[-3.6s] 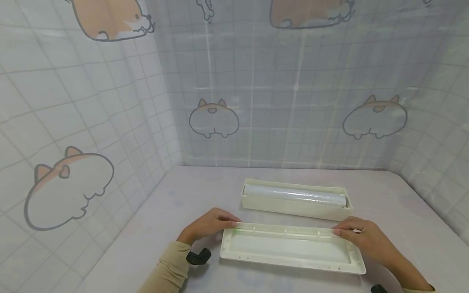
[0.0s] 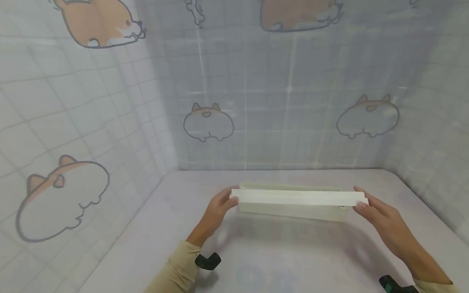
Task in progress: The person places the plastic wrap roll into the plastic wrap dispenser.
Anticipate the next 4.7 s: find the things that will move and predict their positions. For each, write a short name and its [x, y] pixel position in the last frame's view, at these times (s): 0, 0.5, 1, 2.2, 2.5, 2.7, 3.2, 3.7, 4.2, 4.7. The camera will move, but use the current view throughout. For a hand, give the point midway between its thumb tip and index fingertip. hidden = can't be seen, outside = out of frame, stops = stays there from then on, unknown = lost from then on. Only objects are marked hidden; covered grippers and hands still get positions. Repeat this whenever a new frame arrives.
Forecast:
white dispenser lid with green label: [298, 198] [298, 196] [297, 193] [293, 191] stops
right hand: [353, 198] [350, 196] [345, 197] [336, 198] [335, 197] [335, 197] [335, 197] [335, 196] [335, 198] [335, 200]

